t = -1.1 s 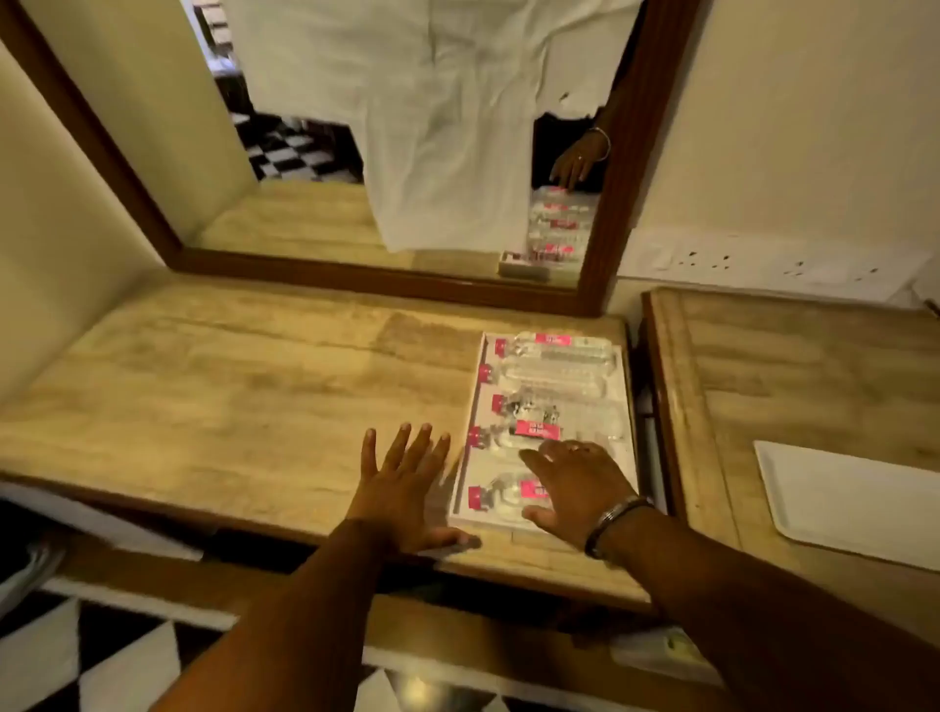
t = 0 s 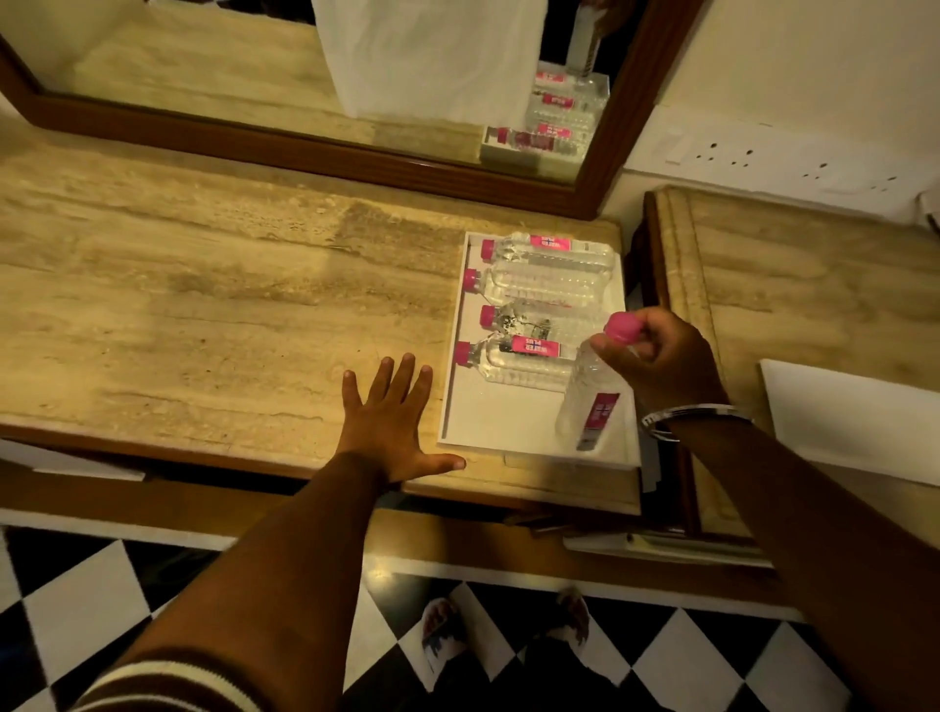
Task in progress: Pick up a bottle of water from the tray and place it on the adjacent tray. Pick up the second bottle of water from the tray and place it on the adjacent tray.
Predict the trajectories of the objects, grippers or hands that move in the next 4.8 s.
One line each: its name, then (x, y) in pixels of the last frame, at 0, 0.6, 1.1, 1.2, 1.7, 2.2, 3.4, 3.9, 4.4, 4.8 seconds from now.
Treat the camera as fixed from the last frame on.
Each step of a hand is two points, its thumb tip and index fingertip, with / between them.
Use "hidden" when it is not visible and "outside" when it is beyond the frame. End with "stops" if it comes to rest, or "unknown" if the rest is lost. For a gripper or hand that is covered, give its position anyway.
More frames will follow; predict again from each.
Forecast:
clear water bottle with pink cap: (596, 389) (860, 378) (921, 392) (915, 390) (914, 393) (904, 397) stops
clear water bottle with pink cap: (521, 361) (521, 361) (521, 361) (521, 361) (521, 361) (521, 361) (561, 353) (573, 364) (699, 415) outside
left hand: (462, 458)/(424, 364) (733, 484)/(653, 352) (855, 515)/(744, 396) (854, 515)/(743, 396) (852, 515)/(742, 397) (588, 482)/(542, 367) (449, 473)/(406, 375) (448, 477)/(405, 377) (453, 475)/(409, 376) (564, 444)/(499, 341)
right hand: (590, 339)/(615, 330) outside outside outside outside (813, 351)/(834, 278) (517, 322)/(560, 321) (595, 337)/(620, 311) (771, 383)/(802, 343) outside

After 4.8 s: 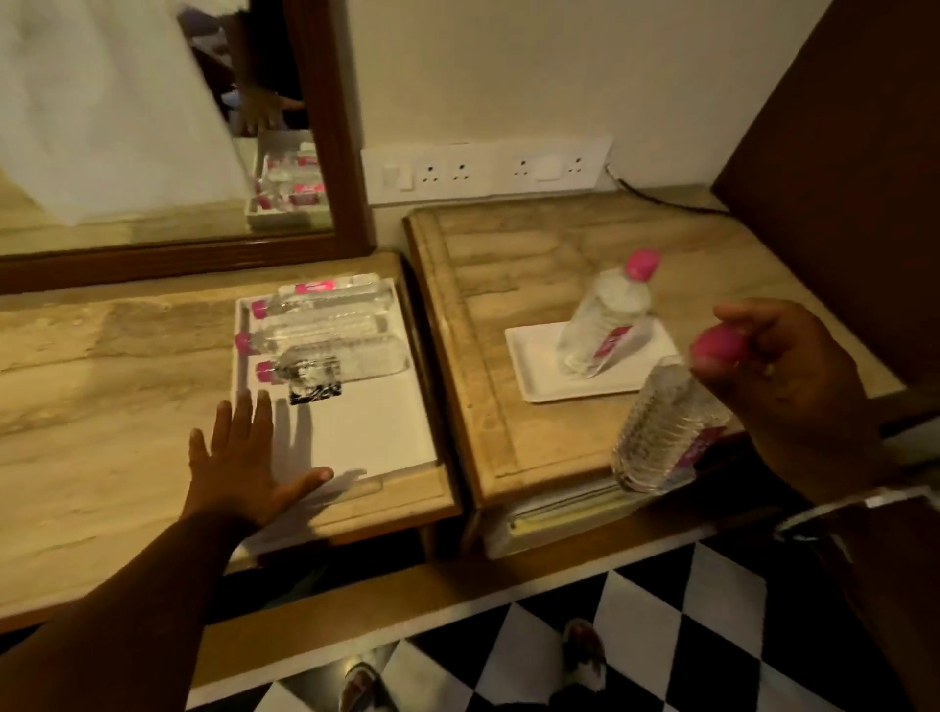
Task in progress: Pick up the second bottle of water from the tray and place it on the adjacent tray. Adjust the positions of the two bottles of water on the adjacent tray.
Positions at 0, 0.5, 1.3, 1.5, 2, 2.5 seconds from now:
clear water bottle with pink cap: (607, 319) (607, 319) (607, 319) (595, 323) (580, 300) (566, 311)
clear water bottle with pink cap: (676, 415) (722, 304) (655, 311) (649, 312) (639, 292) (634, 298)
left hand: (326, 467)/(261, 392) (582, 417)/(487, 354) (590, 382)/(509, 324) (630, 359)/(572, 316) (607, 338)/(567, 307) (594, 347)/(553, 323)
right hand: (690, 357)/(721, 305) (752, 257)/(787, 210) (668, 313)/(669, 279) (632, 358)/(645, 311) (628, 336)/(638, 306) (625, 339)/(637, 305)

